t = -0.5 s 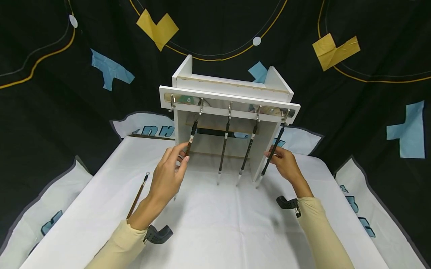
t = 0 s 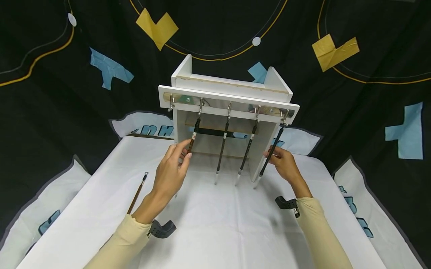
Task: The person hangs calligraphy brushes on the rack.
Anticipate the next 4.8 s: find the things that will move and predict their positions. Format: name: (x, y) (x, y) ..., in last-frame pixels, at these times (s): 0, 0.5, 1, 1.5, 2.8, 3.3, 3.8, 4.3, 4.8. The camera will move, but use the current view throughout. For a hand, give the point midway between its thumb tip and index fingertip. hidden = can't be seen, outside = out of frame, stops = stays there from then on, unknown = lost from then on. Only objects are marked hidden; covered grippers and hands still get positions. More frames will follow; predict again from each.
left hand: (186, 147) (188, 146) (188, 146) (189, 144) (192, 147) (180, 152) (138, 175) (131, 197) (131, 196)

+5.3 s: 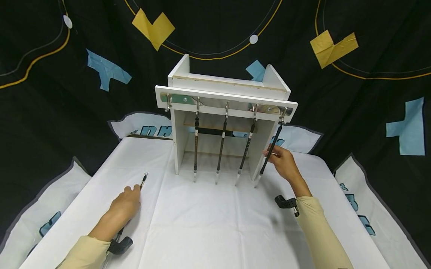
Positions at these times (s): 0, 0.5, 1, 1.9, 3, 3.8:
light brown calligraphy brush: (131, 208) (131, 207) (132, 198) (141, 173) (158, 154) (164, 151)
left hand: (132, 193) (131, 192) (134, 187) (139, 161) (156, 145) (160, 144)

